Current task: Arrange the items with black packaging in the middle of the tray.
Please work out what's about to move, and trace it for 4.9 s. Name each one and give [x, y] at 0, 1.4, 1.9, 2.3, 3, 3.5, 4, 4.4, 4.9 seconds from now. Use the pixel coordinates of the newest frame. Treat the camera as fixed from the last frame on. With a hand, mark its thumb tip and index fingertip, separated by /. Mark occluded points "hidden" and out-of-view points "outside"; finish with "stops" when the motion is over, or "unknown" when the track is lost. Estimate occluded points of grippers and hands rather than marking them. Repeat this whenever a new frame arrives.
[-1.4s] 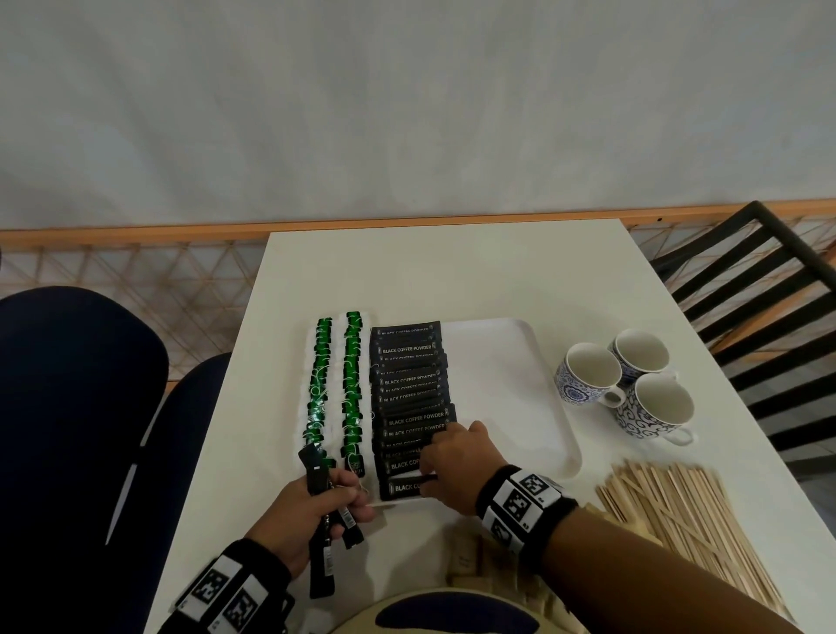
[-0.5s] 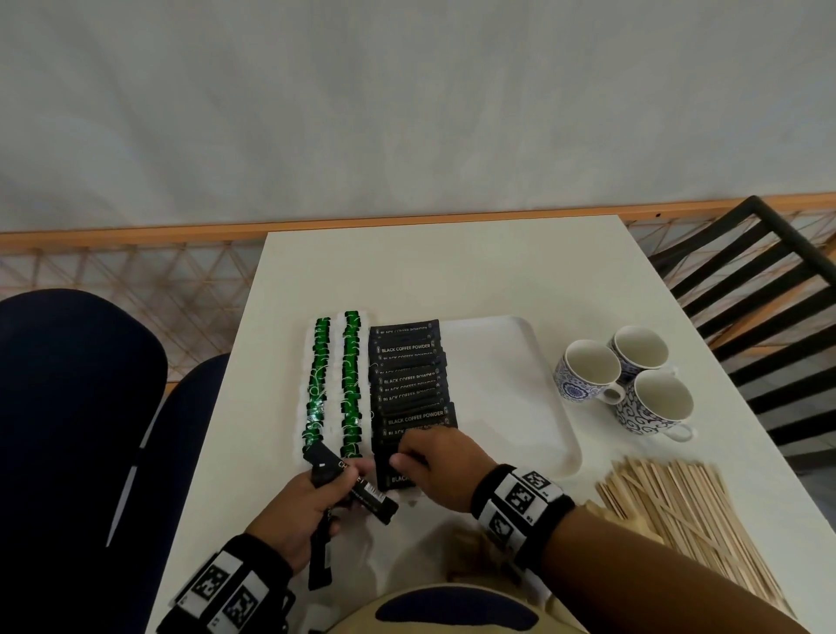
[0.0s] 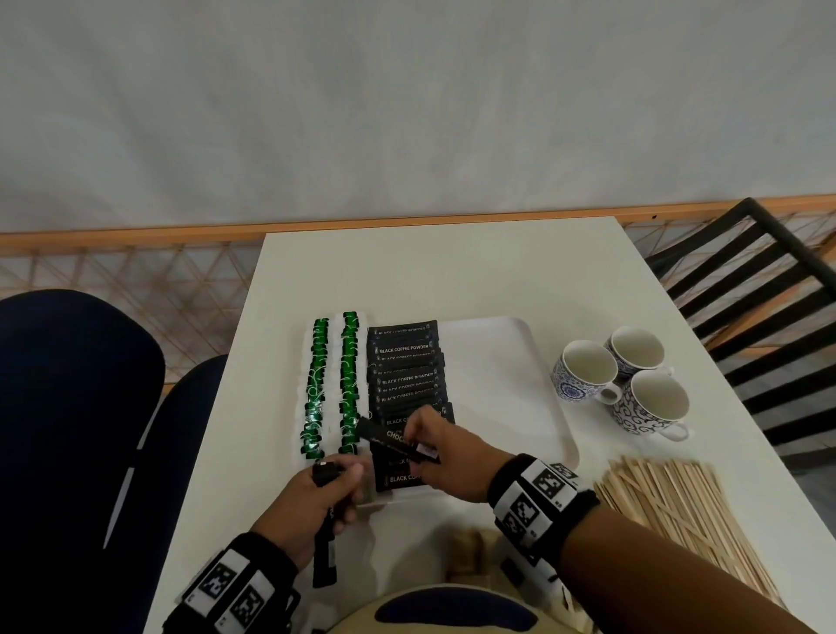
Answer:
black coffee sachet: [397, 443] [406, 486] [403, 488] [400, 489] hidden hidden hidden hidden hidden
black coffee sachet: [324, 527] [316, 531] [369, 476] [396, 467] [413, 486] [414, 485] [414, 483] [424, 483] [424, 483]
left hand: [359, 470]/[370, 471] [328, 459]/[348, 481] [326, 413]/[369, 413] [377, 468]/[381, 463] [392, 505]/[393, 491] [390, 516]/[387, 502] [391, 507]/[389, 494] [400, 496]/[404, 466] [389, 491]/[393, 458]
right hand: [415, 465]/[408, 444] [423, 469]/[417, 462] [386, 478]/[387, 466] [408, 470]/[417, 468] [431, 480]/[426, 474] [430, 471]/[425, 464] [429, 475]/[429, 470] [421, 483]/[420, 451] [422, 469]/[427, 426]

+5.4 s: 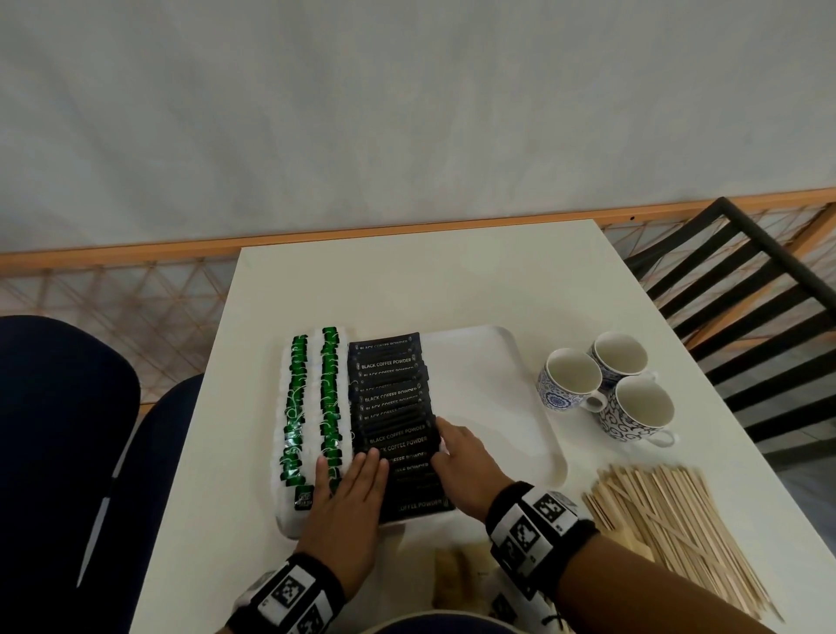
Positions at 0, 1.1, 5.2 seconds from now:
left hand: [361, 515]/[375, 473] [355, 551]/[377, 479] unknown
right hand: [435, 452]/[416, 435] [422, 438]/[412, 395] [436, 360]/[439, 353]

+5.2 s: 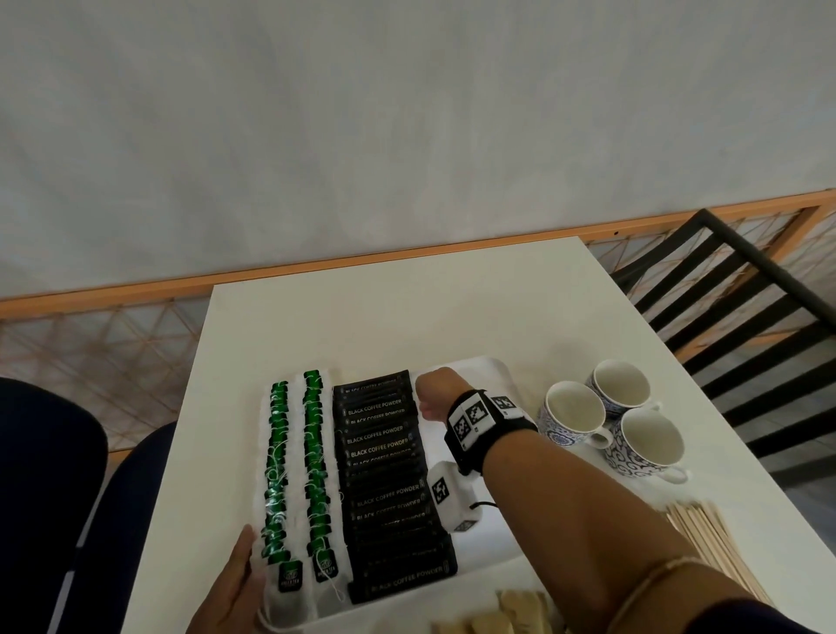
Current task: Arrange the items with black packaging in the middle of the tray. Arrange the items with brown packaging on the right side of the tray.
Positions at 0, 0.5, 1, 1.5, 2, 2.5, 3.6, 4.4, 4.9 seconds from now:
brown paper packet: hidden hidden hidden hidden hidden hidden outside [454, 402] [423, 378]
small bunch of brown paper packets: hidden hidden hidden outside outside outside outside [387, 543] [347, 499]

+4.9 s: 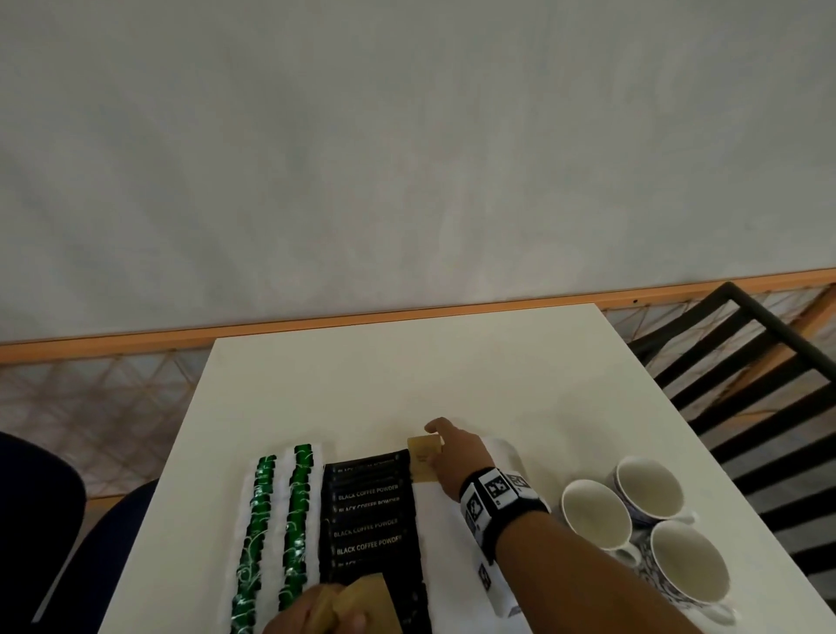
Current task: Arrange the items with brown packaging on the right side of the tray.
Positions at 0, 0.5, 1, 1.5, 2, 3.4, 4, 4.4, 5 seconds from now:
brown paper packet: [367, 605] [374, 571] [423, 486] [428, 472] stops
small bunch of brown paper packets: [329, 607] [332, 574] [349, 568] [344, 583] [358, 577] [432, 493] stops
left hand: outside/[251, 587] [393, 595]/[395, 557] [380, 577]/[373, 557] [375, 600]/[360, 560] [375, 597]/[361, 563] [378, 624]/[362, 581] [463, 555]/[453, 514] [468, 554]/[457, 493] [464, 550]/[444, 492]
right hand: [439, 454]/[428, 428] [425, 449]/[432, 452] [422, 488]/[444, 493] [433, 466]/[449, 470] [409, 483]/[427, 490] [436, 483]/[451, 469] [458, 462]/[456, 474] [450, 448]/[442, 452] [449, 452]/[453, 460]

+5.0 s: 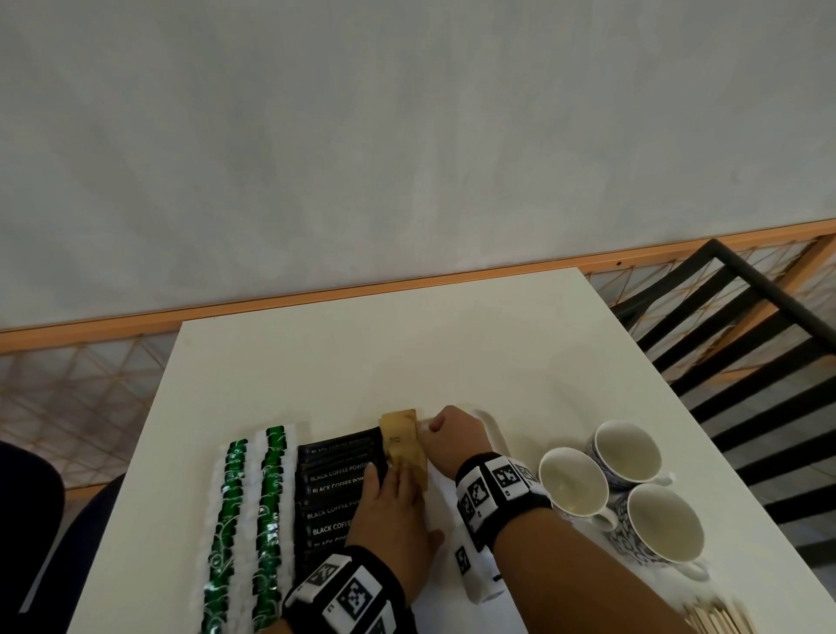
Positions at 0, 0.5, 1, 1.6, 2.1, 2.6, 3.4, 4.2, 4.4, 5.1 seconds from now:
left hand: [441, 524]/[422, 467] [438, 525]/[421, 466] [433, 511]/[418, 456] outside outside outside outside outside outside outside
right hand: [426, 427]/[430, 434] [430, 458]/[436, 476] [404, 455]/[425, 465] [446, 556]/[454, 550] outside outside outside outside outside outside

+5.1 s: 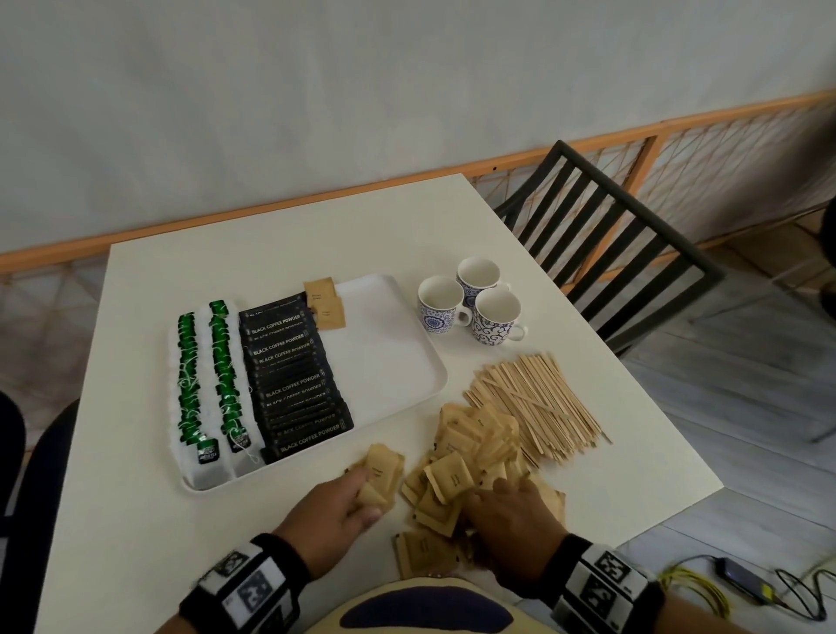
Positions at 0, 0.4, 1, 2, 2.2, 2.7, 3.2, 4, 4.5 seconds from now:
small stack of brown paper packets: [379, 476] [345, 461] [309, 387] [282, 372] [284, 372] [284, 374] [286, 373] [293, 344] [290, 363]
brown paper packet: hidden [405, 446] [315, 357] [330, 321] [331, 323] [328, 321] [325, 317] [320, 303] [320, 303]
brown paper packet: hidden hidden hidden hidden hidden hidden hidden [309, 325] [340, 332]
left hand: [383, 508]/[387, 493] [344, 457]/[369, 434] [315, 366]/[313, 388] [277, 353]/[284, 369] [279, 353]/[285, 368] [280, 358]/[288, 372] [282, 360]/[290, 373] [296, 320]/[305, 330] [292, 349]/[304, 342]
right hand: [471, 546]/[456, 512] [406, 460]/[395, 429] [317, 353]/[325, 361] [327, 321]/[347, 303] [327, 324]/[345, 314] [331, 322]/[337, 319] [332, 311]/[338, 302] [303, 338]/[309, 325] [338, 321]/[339, 316]

